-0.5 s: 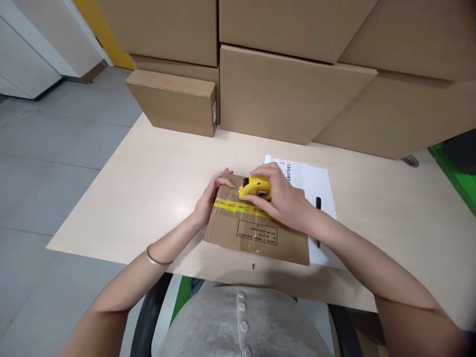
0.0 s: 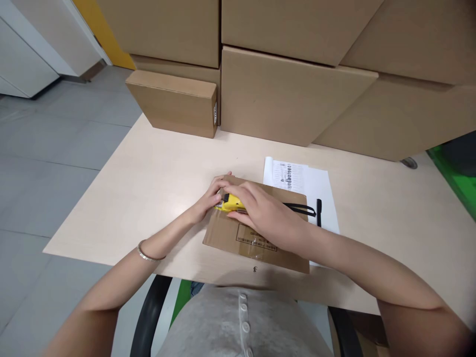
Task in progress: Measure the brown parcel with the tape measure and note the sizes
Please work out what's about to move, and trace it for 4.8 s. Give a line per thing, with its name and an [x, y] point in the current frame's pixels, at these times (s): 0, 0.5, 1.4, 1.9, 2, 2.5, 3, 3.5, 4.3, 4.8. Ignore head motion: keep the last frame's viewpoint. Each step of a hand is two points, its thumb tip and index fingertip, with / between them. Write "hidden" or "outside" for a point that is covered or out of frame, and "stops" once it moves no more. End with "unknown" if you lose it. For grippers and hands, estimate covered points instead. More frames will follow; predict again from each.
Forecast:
brown parcel with yellow tape: [257, 226] [257, 226] [257, 226] [257, 226] [257, 226] [265, 222] [283, 212] [281, 218] [281, 207] [282, 209]
yellow tape measure: [234, 202] [337, 233] [288, 212] [233, 194] [259, 184] [356, 204] [393, 229] [238, 185] [368, 213] [299, 199]
left hand: [220, 191]/[235, 185] [223, 199]/[233, 191] [221, 197]/[231, 190] [209, 183]/[233, 184] [206, 179]/[232, 179] [214, 174]/[237, 178] [225, 202]/[237, 176] [208, 176]/[229, 180] [224, 192]/[229, 185] [219, 192]/[230, 184]
right hand: [229, 212]/[219, 193] [326, 239]/[323, 219] [281, 226]/[287, 213] [230, 208]/[242, 199] [256, 197]/[260, 185] [350, 203]/[338, 203] [391, 228]/[384, 218] [248, 202]/[225, 174] [365, 229]/[368, 210] [309, 217]/[291, 193]

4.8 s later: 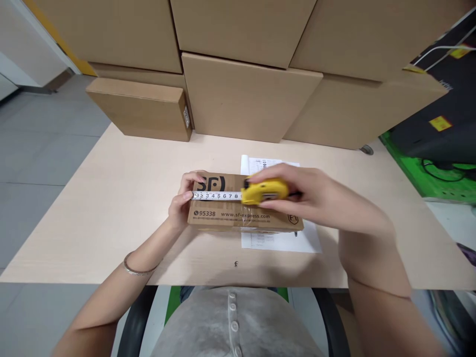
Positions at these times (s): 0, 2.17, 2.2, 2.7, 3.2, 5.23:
brown parcel with yellow tape: [245, 202] [238, 222] [238, 222] [238, 219] [240, 209] [240, 209]
yellow tape measure: [265, 191] [242, 171] [247, 171] [289, 176] [235, 174] [261, 190]
left hand: [186, 193]/[198, 184] [214, 161]/[230, 168] [217, 163]/[230, 167] [225, 171]/[232, 169] [203, 174]/[227, 156] unknown
right hand: [264, 205]/[247, 185] [238, 183]/[229, 159] [243, 183]/[234, 158] [283, 188]/[280, 162] [231, 188]/[228, 169] [263, 173]/[261, 171]

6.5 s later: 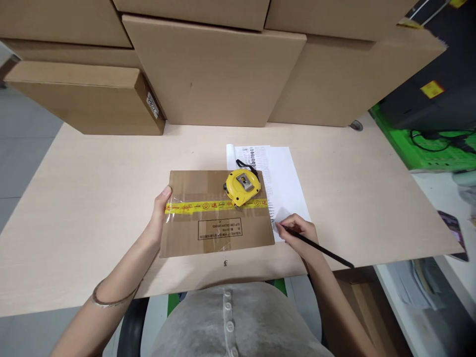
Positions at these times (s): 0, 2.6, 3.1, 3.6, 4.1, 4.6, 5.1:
yellow tape measure: [242, 185] [242, 185] [242, 185] [238, 189] [234, 189] [192, 186] [180, 208]
black pen: [316, 246] [312, 205] [287, 195] [270, 216] stops
right hand: [276, 224]/[283, 231] [284, 210]/[294, 229] [284, 200]/[294, 213] [243, 202]/[229, 177] [236, 200]/[223, 173] [196, 203]/[201, 168] [189, 215]/[168, 192]

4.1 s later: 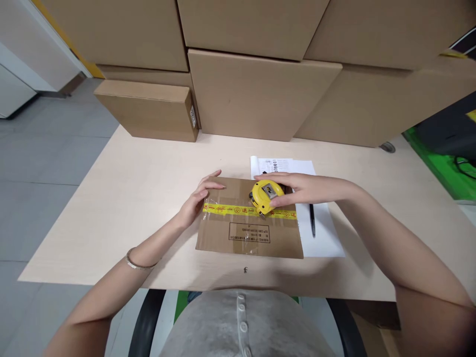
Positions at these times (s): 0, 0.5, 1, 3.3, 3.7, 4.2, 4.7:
brown parcel with yellow tape: [250, 218] [250, 218] [250, 218] [248, 215] [253, 203] [253, 212] [252, 206]
yellow tape measure: [268, 195] [242, 185] [228, 203] hidden [337, 241] [229, 185] [273, 188]
left hand: [208, 189]/[222, 189] [195, 184]/[222, 187] [204, 194]/[222, 186] [184, 175]/[211, 169] [203, 200]/[213, 178] [181, 176]/[206, 175] [199, 187]/[205, 177]
right hand: [268, 205]/[252, 180] [235, 203]/[240, 173] [224, 214]/[208, 191] unknown

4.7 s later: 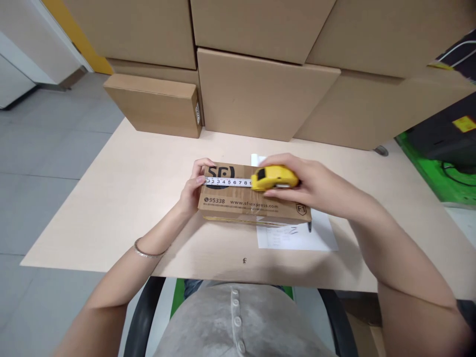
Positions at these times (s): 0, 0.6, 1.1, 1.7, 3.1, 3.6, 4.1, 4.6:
brown parcel with yellow tape: [254, 195] [257, 191] [257, 194] [255, 194] [260, 214] [262, 215] [263, 215] [269, 221]
yellow tape measure: [274, 178] [334, 186] [280, 175] [297, 168] [251, 159] [287, 164] [306, 167] [264, 162]
left hand: [205, 177]/[209, 168] [204, 175]/[209, 168] [204, 174]/[210, 168] [184, 163]/[213, 155] [214, 153]/[240, 157] [235, 169]/[239, 163] [236, 169]/[239, 163] [218, 188]/[227, 152]
right hand: [266, 193]/[256, 168] [323, 197]/[320, 173] [270, 190]/[268, 164] [276, 183]/[284, 168] [240, 178]/[241, 155] [280, 181]/[276, 157] [298, 181]/[298, 161] [247, 181]/[256, 160]

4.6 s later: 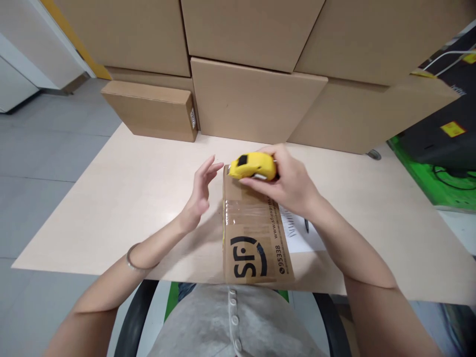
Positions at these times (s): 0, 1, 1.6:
brown parcel with yellow tape: [255, 224] [252, 205] [236, 201]
yellow tape measure: [253, 167] [303, 179] [256, 173]
left hand: [206, 191]/[218, 156] [208, 191]/[206, 171] [196, 184]/[212, 190]
right hand: [234, 185]/[244, 164] [293, 176]/[295, 175] [295, 158]/[280, 157]

